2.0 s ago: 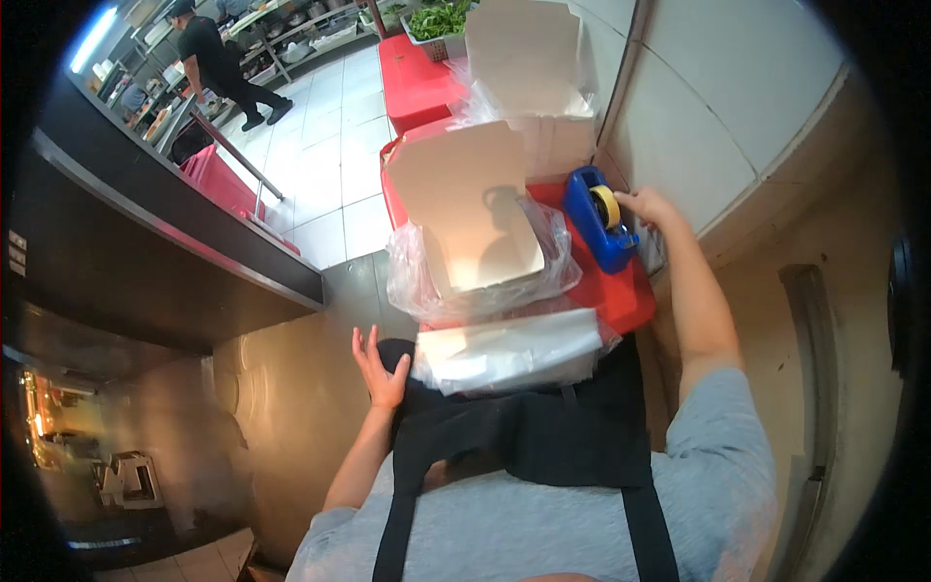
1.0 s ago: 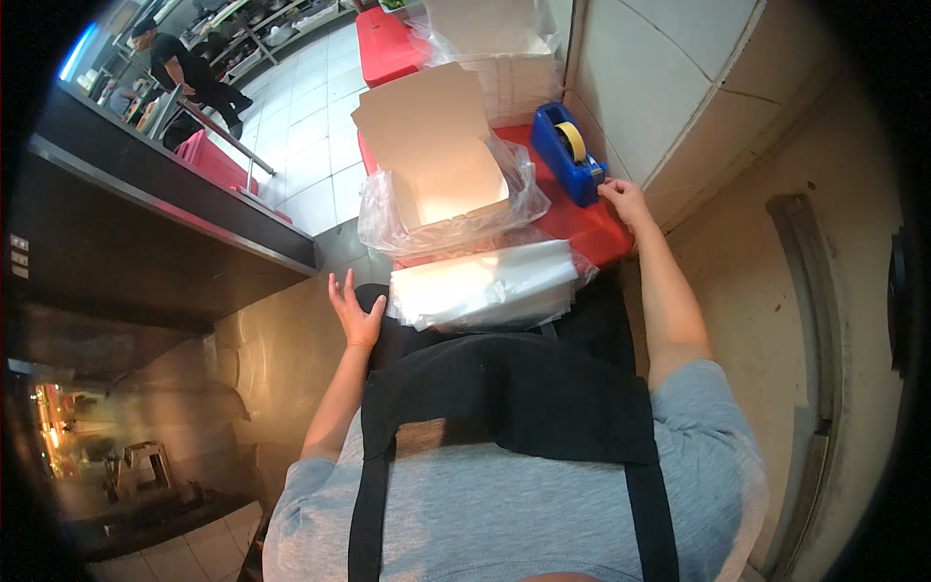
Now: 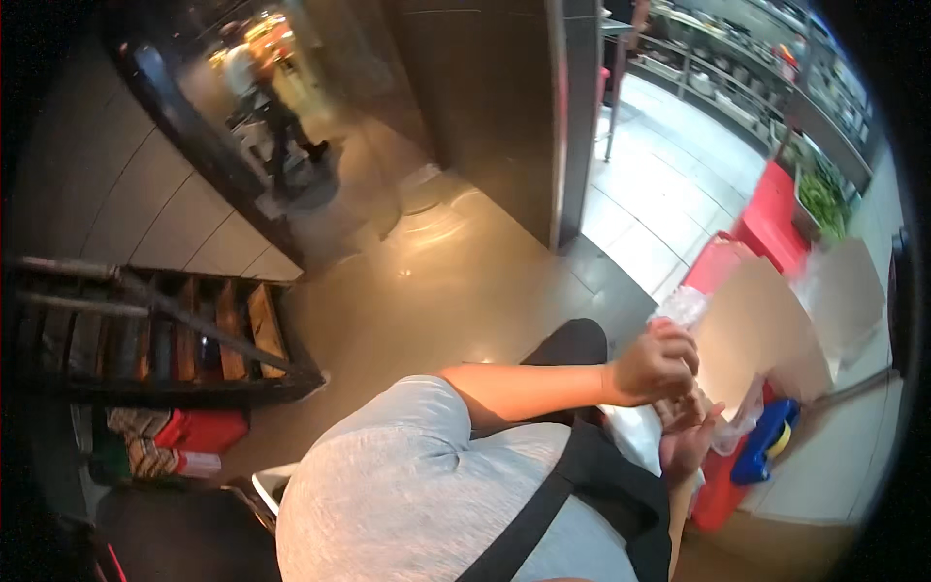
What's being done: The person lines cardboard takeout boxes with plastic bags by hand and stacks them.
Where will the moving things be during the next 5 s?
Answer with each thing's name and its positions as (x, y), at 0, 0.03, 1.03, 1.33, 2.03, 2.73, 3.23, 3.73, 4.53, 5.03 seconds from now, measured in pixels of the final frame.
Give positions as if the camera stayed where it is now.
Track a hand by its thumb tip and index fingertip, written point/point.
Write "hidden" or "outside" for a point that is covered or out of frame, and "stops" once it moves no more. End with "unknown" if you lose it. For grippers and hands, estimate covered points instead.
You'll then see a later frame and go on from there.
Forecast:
strip of clear tape: (684, 396) (682, 393) (714, 343) (700, 345) (699, 363) (691, 362) (707, 365) hidden hidden hidden
left hand: (679, 394)/(684, 386) (672, 394)/(676, 390) (683, 322)/(704, 332) (679, 332)/(706, 334) (689, 363)/(699, 360) (678, 365)/(674, 328) (695, 359)/(711, 347) (684, 371)/(685, 369) (631, 389)/(649, 384) (634, 382)/(633, 375)
right hand: (716, 406)/(684, 379) (716, 398)/(682, 374) (714, 366)/(719, 359) (693, 368)/(707, 365) (709, 365)/(715, 337) (696, 367)/(701, 365) (701, 377)/(702, 381) (699, 379)/(704, 380) (670, 471)/(688, 452) (705, 437)/(712, 434)

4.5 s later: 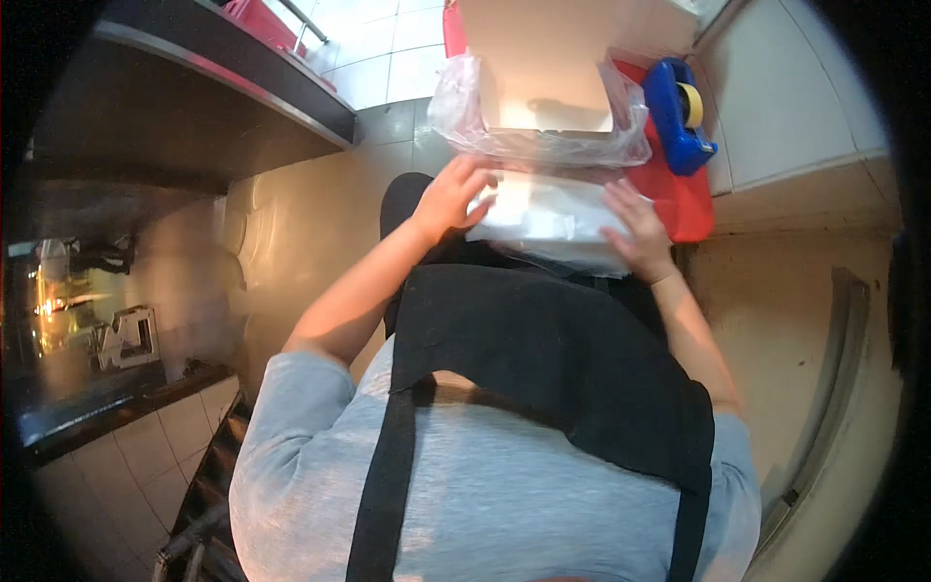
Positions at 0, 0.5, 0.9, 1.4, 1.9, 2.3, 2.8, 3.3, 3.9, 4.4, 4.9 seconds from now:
clear plastic liner bag: (545, 212) (546, 196) (539, 204) (532, 201) (531, 201) (533, 197) (554, 80) (542, 87) stops
left hand: (485, 196)/(493, 176) (487, 184)/(482, 179) (489, 178)/(489, 170) (484, 161)/(487, 166) (486, 175)/(483, 166) (485, 159)/(487, 156) outside (467, 105)/(474, 88) (467, 101)/(469, 68) (466, 111)/(461, 57) (460, 107)/(457, 40)
right hand: (604, 224)/(603, 194) (608, 165)/(612, 155) (577, 199)/(583, 188) (571, 201)/(573, 185) (566, 239)/(573, 229) (547, 205)/(554, 188) (651, 28)/(651, 29) (573, 121)/(579, 84) (626, 111)/(631, 100) (610, 95)/(616, 73) (626, 89)/(629, 50)

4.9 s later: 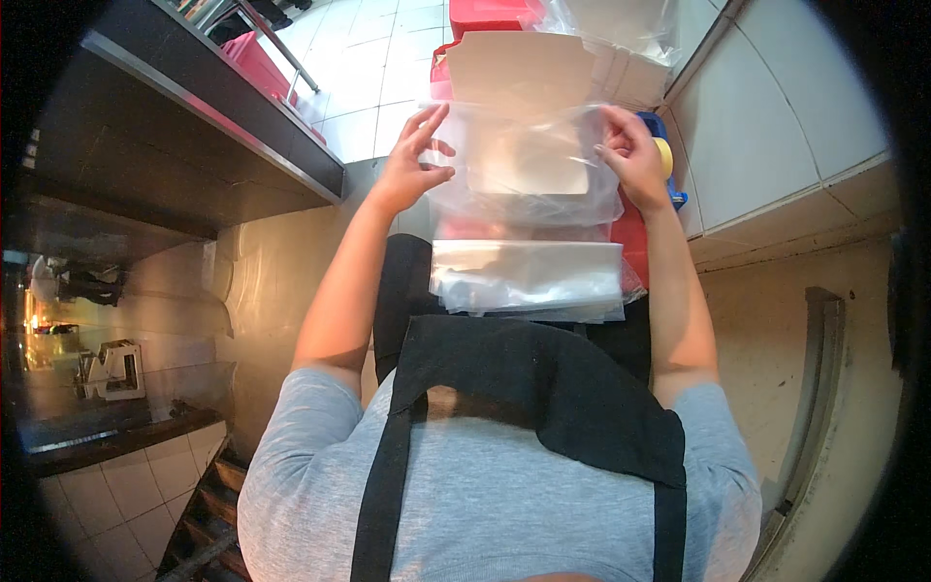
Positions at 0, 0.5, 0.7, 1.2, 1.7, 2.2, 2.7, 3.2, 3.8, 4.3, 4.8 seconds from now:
brown cardboard takeout box: (527, 116) (527, 116) (527, 116) (527, 116) (527, 116) (527, 116) (527, 113) (526, 110) (563, 117) (533, 71) (600, 11)
clear plastic liner bag: (524, 157) (523, 138) (524, 137) (523, 146) (524, 145) (517, 132) (519, 121) (515, 108) (545, 116) (532, 71) (597, 10)
left hand: (446, 175)/(444, 108) (449, 163)/(449, 102) (449, 167)/(448, 108) (454, 171)/(457, 117) (462, 200)/(468, 182) (455, 232)/(447, 225) (472, 65)/(453, 29) (471, 33)/(448, 16) (485, 171)/(476, 148) (463, 168)/(456, 134) (477, 169)/(430, 88)
right hand: (600, 150)/(604, 111) (600, 135)/(603, 96) (596, 134)/(600, 107) (508, 186)/(520, 180) (590, 211)/(607, 185) (561, 80)/(565, 39) (539, 155)/(517, 135) (580, 77)/(548, 55) (661, 39)/outside (533, 249)/(539, 223) (662, 66)/(674, 49)

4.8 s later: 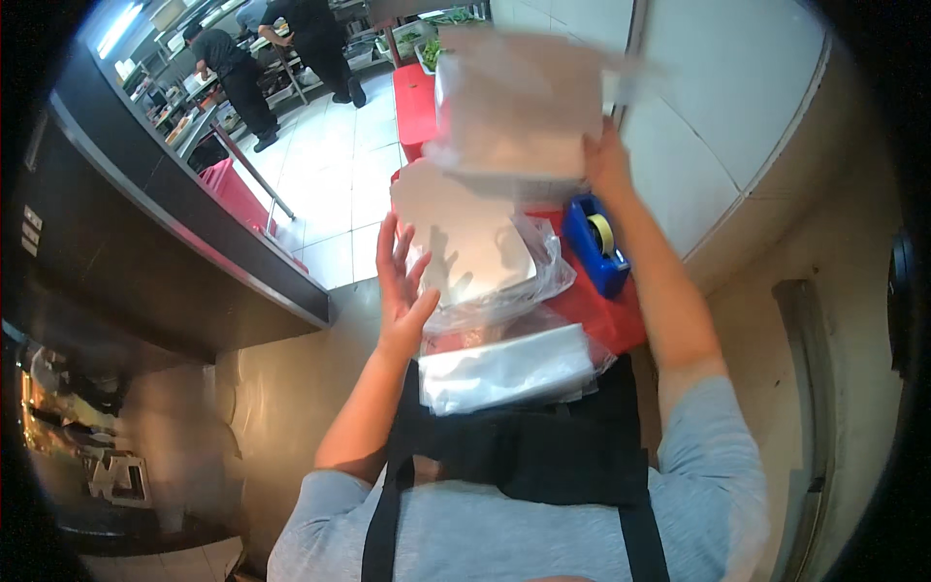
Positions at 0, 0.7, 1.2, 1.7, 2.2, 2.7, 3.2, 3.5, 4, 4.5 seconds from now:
brown cardboard takeout box: (521, 109) (527, 88) (529, 83) (527, 107) (537, 113) stops
clear plastic liner bag: (516, 112) (520, 92) (521, 90) (523, 115) (534, 118) stops
strip of clear tape: hidden hidden hidden hidden hidden (613, 249) (621, 265) (618, 270) (626, 289) (561, 314)
left hand: (434, 296)/(386, 232) (415, 382)/(383, 345) unknown
right hand: (581, 147)/(589, 126) (587, 123)/(590, 106) (563, 114)/(561, 97) (517, 167)/(519, 152) (602, 207)/(619, 220) (611, 247)/(612, 255) (627, 272)/(619, 260) (613, 275)/(614, 276) (620, 282)/(625, 285) (602, 316)/(558, 314)

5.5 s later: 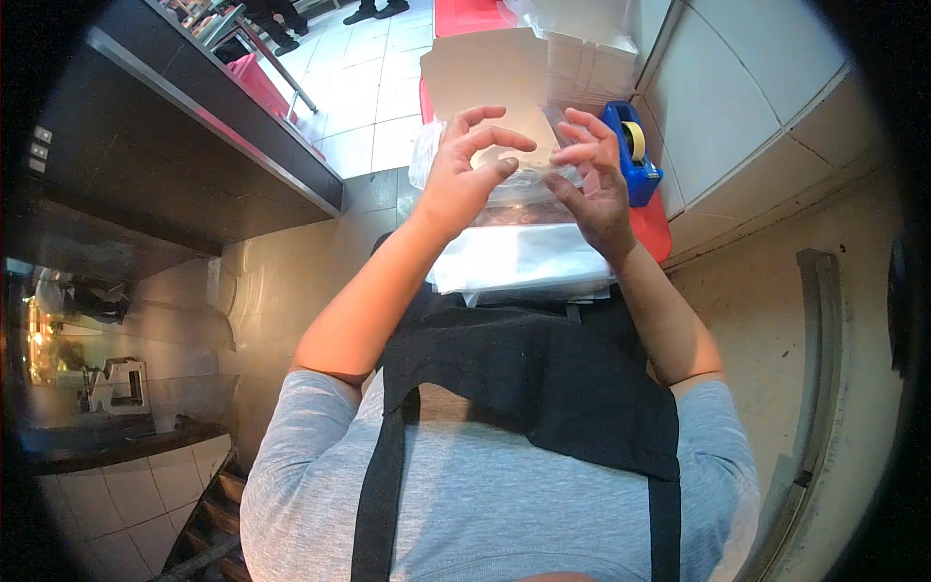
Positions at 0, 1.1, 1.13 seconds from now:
strip of clear tape: (532, 164) (498, 130) (496, 129)
left hand: (507, 167)/(523, 149) (483, 143)/(477, 137) (477, 136)/(472, 130)
right hand: (545, 181)/(555, 157) (507, 136)/(511, 134) (505, 129)/(509, 128)

